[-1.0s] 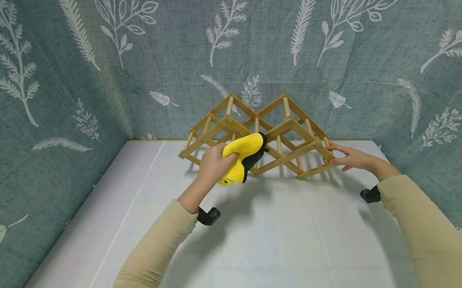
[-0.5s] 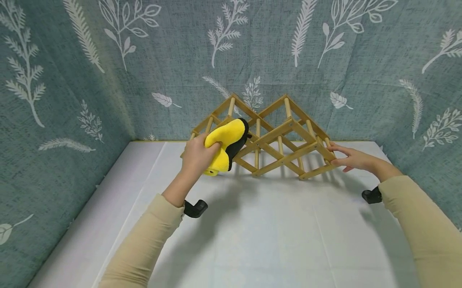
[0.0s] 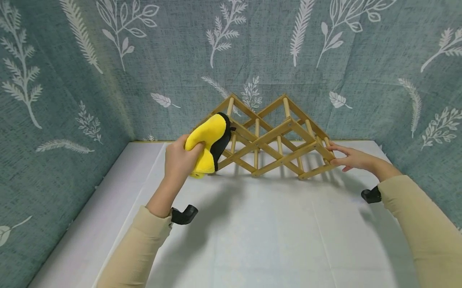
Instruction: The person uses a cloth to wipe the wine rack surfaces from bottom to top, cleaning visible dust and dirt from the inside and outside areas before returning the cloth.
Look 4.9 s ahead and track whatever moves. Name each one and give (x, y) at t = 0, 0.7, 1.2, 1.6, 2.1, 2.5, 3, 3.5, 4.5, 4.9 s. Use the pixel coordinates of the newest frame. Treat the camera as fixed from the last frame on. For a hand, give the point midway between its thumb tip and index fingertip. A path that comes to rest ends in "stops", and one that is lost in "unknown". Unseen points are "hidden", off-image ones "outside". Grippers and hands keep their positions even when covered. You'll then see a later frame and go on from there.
yellow and black cloth: (210, 144) (233, 149) (222, 144) (219, 142) (217, 140) (240, 148) (295, 166) (312, 166) (289, 141) (281, 134)
left hand: (195, 143) (218, 148) (206, 140) (204, 138) (202, 138) (224, 144) (277, 161) (296, 162) (272, 138) (263, 133)

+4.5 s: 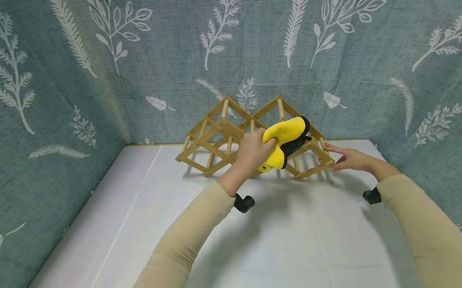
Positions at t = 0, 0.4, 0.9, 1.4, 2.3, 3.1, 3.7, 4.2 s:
yellow and black cloth: (284, 142) (275, 134) (300, 159) (298, 171) (250, 132) (174, 158) (157, 186) hidden
left hand: (266, 139) (258, 134) (281, 156) (282, 167) (232, 134) (158, 158) (143, 185) unknown
right hand: (319, 157) (320, 157) (319, 158) (319, 158) (319, 158) (324, 155) (329, 165) unknown

